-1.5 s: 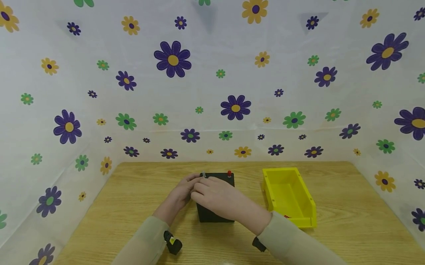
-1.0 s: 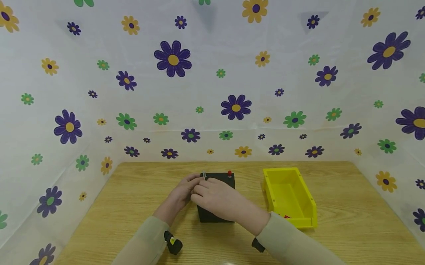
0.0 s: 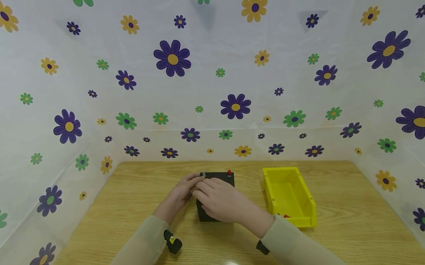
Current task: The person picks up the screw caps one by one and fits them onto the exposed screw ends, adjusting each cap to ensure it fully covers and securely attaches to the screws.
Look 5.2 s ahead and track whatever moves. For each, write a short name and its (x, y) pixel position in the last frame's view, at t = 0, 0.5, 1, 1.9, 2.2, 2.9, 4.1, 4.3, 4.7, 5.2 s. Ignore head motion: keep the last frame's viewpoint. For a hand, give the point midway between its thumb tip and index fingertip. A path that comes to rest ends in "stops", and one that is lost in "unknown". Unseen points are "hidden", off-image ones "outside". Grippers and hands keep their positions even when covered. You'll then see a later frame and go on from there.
right hand: (192, 194) (195, 195) (196, 193) (196, 192) (197, 191) (200, 190) (213, 186) (215, 184) (223, 180) (236, 177)

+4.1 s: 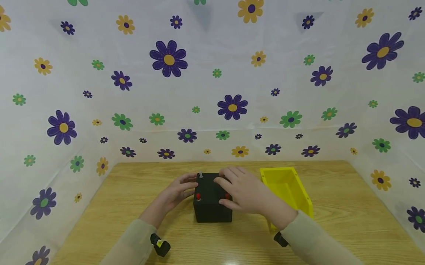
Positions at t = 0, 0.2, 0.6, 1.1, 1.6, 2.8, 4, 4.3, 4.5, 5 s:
right hand: (210, 186) (212, 185) (220, 181) (233, 178) (243, 177) (264, 182) (270, 193) (268, 198) (268, 199) (265, 202)

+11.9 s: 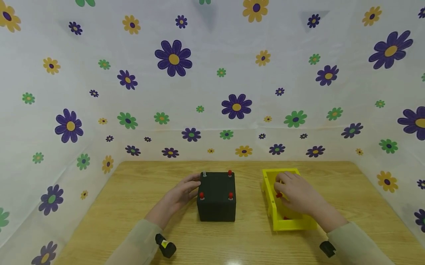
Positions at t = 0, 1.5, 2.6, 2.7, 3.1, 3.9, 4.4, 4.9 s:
red screw cap: (279, 195) (275, 181) (264, 173) (263, 172) (259, 171) (252, 171) (247, 169) (241, 168)
right hand: (269, 192) (265, 180) (256, 171) (255, 170) (251, 169) (244, 168) (239, 166) (234, 165)

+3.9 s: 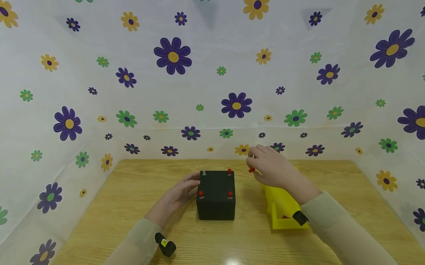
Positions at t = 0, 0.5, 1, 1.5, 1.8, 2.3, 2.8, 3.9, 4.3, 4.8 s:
red screw cap: (252, 170) (246, 168) (240, 167) (237, 167) (234, 166) (231, 167) (226, 167) (211, 168) (209, 168) (207, 167)
right hand: (244, 167) (239, 165) (233, 164) (230, 164) (228, 164) (224, 164) (220, 165) (206, 164) (204, 164) (202, 163)

